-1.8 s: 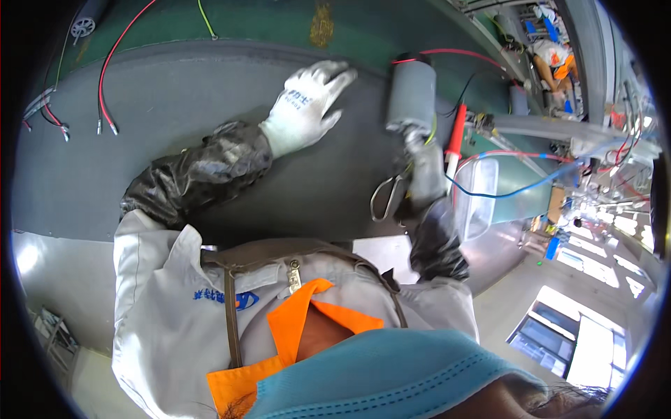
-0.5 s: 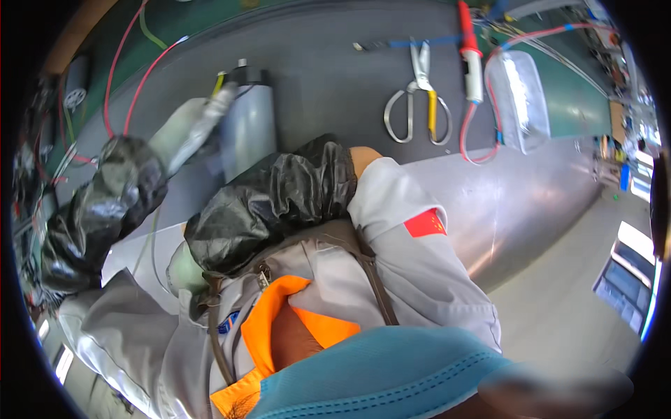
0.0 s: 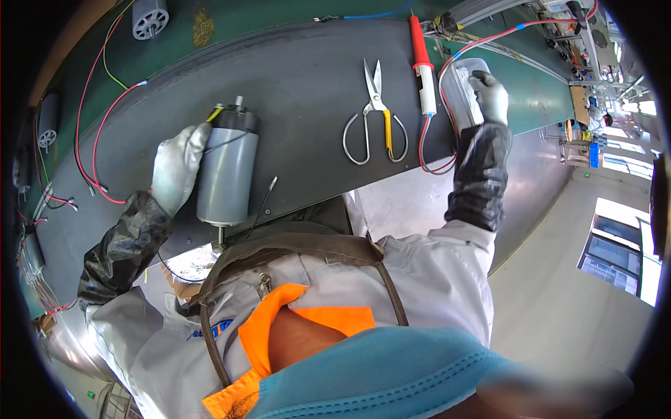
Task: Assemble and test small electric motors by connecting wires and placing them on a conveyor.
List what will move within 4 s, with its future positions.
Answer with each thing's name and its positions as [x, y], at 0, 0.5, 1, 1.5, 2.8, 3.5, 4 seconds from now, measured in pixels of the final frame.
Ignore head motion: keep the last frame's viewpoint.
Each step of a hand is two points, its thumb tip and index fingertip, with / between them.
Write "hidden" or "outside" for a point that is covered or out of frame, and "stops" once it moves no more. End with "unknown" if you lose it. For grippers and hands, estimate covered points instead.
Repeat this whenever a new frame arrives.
grey cylindrical motor with wires: [228, 168] [238, 174] [242, 178] [226, 183] [246, 188] [256, 184] [259, 194]
white zip tie: hidden hidden [356, 105] [237, 154] [279, 122] [304, 113] [300, 98]
white zip tie: hidden hidden [346, 94] [319, 98] stops
left hand: [205, 127]/[203, 135] [222, 131]/[218, 139] [221, 136]/[207, 158] [211, 132]/[203, 160] [261, 116]/[263, 111] [258, 136]/[255, 111] [265, 153]/[267, 133]
right hand: [469, 78]/[469, 75] [487, 73]/[490, 69] [371, 79]/[365, 70] [269, 174]/[253, 158] [273, 108]/[262, 91] [318, 97]/[313, 96] [305, 73]/[285, 82]

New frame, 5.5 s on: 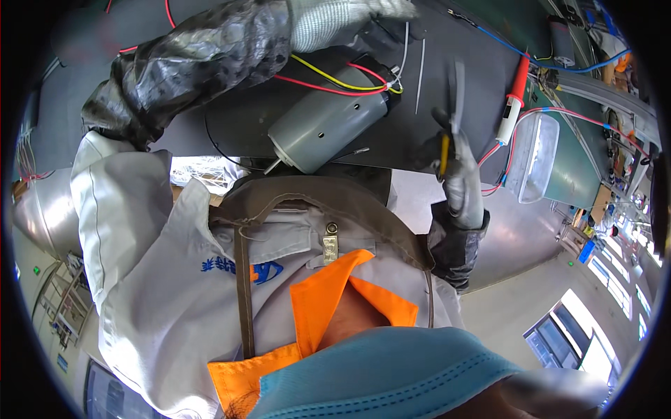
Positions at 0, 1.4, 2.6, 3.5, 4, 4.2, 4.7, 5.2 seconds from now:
scissors with yellow handle: [451, 131] [470, 115] stops
red and white test probe: [514, 100] [514, 100] [514, 100] [514, 100] [490, 38] outside [472, 19] [515, 95]
blue test lead with clip: [493, 37] [493, 37] [444, 167] [433, 129] [412, 126] [415, 116] [392, 113] [410, 151]
white zip tie: [405, 52] [405, 16] stops
left hand: [402, 7]/[413, 24] outside [421, 26]/[417, 38] [378, 37]/[393, 45] [337, 37]/[355, 45] [336, 44]/[354, 52] [314, 41]/[335, 45] [297, 27]/[305, 36]
right hand: [440, 149]/[441, 119] [388, 100]/[374, 77] [417, 102]/[446, 68] [405, 88]/[434, 50] [495, 69]/[508, 53] [446, 7]/outside [491, 53]/[497, 39] [397, 158]/[378, 128]

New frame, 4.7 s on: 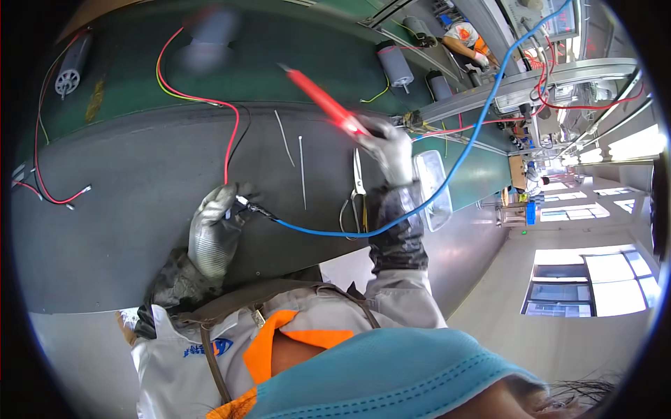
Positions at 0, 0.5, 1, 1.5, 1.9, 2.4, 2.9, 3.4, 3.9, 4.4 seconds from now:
grey cylindrical motor with wires: [394, 65] [394, 65] [394, 65] [394, 65] [369, 57] [366, 49] [275, 66] [240, 192] [249, 193] [219, 195]
red and white test probe: [338, 113] [389, 162] stops
blue test lead with clip: [299, 228] [320, 257] hidden hidden hidden hidden hidden [399, 143] stops
left hand: [226, 189]/[241, 186] [211, 181]/[218, 185] [233, 166]/[239, 143] [173, 286]/[167, 246] [171, 264]/[176, 228] [165, 233]/[172, 202] [215, 122]/[225, 86] [221, 144]/[250, 117] [183, 183]/[183, 173] [220, 149]/[200, 185]
right hand: [360, 135]/[362, 119] [314, 260]/[293, 246] [304, 148]/[300, 143] [397, 77]/[412, 63] [379, 71]/[385, 54] [374, 64]/[390, 51] [310, 85]/[316, 67] [259, 248]/[277, 193] [283, 155]/[288, 149] [161, 353]/[154, 345]

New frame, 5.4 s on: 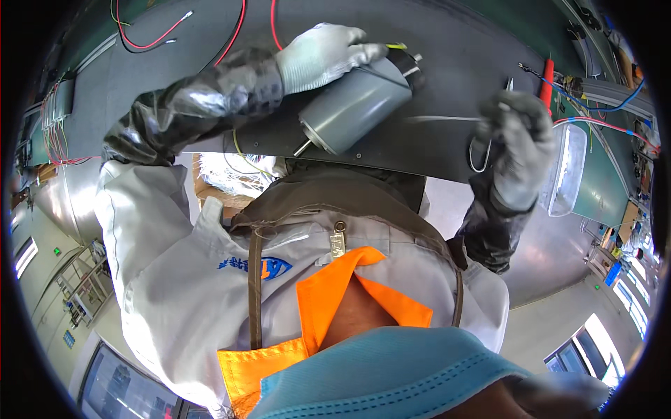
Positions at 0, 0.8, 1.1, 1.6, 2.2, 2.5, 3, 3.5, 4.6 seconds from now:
grey cylindrical motor with wires: [356, 105] [349, 115] [348, 118] [359, 126] [362, 127] [366, 131] [371, 129] [377, 134] [365, 127]
white zip tie: [451, 118] [364, 60] [399, 70] [417, 80] [426, 78] [423, 83] [422, 88] [442, 76] [469, 61]
left hand: [374, 50]/[357, 44] [375, 51]/[358, 55] [386, 57]/[382, 56] [398, 73]/[399, 70] [405, 71]/[405, 66] [418, 74]/[420, 68] [404, 74]/[407, 58] [408, 103]/[415, 91] [439, 78]/[438, 72]
right hand: [492, 111]/[489, 91] [390, 112]/[392, 97] [439, 79]/[435, 63] [450, 73]/[444, 49] [458, 75]/[461, 51] [443, 75]/[430, 51] [452, 89]/[446, 85] [479, 69]/[467, 64] [471, 178]/[496, 155]

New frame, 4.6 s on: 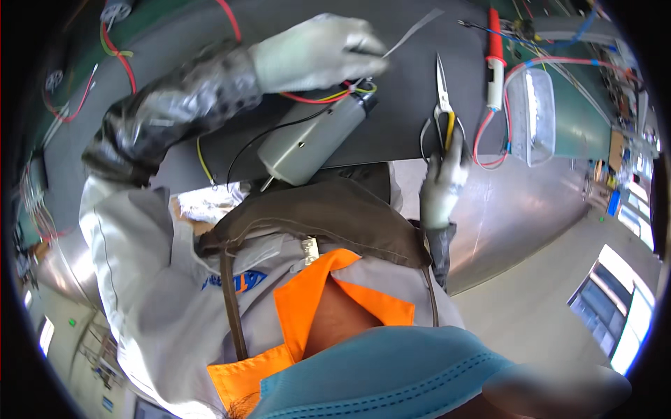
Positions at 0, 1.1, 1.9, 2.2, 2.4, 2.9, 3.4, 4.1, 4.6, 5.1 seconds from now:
grey cylindrical motor with wires: [315, 134] [315, 134] outside hidden hidden hidden hidden hidden outside outside
scissors with yellow handle: [443, 113] [388, 107] [457, 92] stops
red and white test probe: [495, 59] [495, 59] [495, 59] [495, 59] [495, 59] [495, 59] [495, 59] [495, 59] outside outside
blue test lead with clip: [503, 35] [503, 35] [503, 35] [503, 35] [503, 35] [430, 126] [420, 156] [415, 121] [420, 121] [424, 121]
white zip tie: [409, 35] [368, 47] [206, 95] hidden hidden hidden hidden hidden hidden hidden
left hand: [373, 64]/[373, 56] [367, 7]/[368, 26] [330, 10]/outside [250, 7]/[262, 1] [206, 125]/[219, 118] [300, 68]/[319, 67] [335, 27]/[352, 32] [325, 58]/[339, 55] [337, 69]/[352, 61] [335, 68]/[355, 65]
right hand: [439, 155]/[459, 126] [390, 146]/[411, 95] [365, 8]/[351, 10] [437, 40]/[428, 30] [518, 56]/[520, 48] [368, 101]/[358, 64] [379, 93]/[396, 48] [375, 88]/[385, 42] [444, 23]/[449, 1] outside

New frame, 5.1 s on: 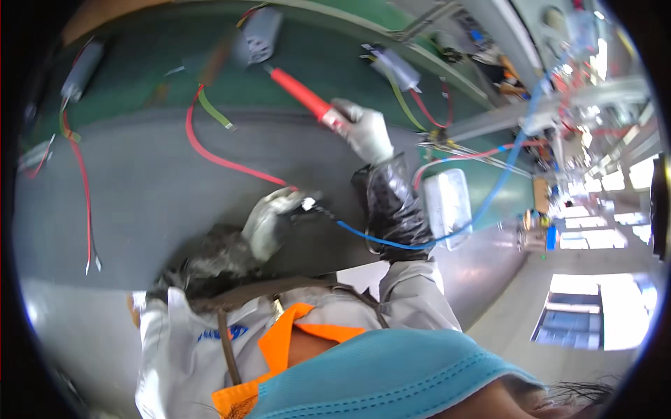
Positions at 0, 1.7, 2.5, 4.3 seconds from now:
grey cylindrical motor with wires: [259, 35] [259, 35] [230, 27] [221, 41]
grey cylindrical motor with wires: [396, 68] [377, 56] [381, 46] [232, 206]
red and white test probe: [318, 107] hidden hidden [420, 168]
blue test lead with clip: [362, 235] hidden hidden [406, 153]
left hand: [294, 194]/[309, 192] [136, 252]/[141, 239] [255, 80]/[254, 62] [220, 161]/[212, 160]
right hand: [336, 120]/[337, 107] [386, 78]/[405, 51] [392, 56]/[387, 69] [430, 199]/[424, 193]

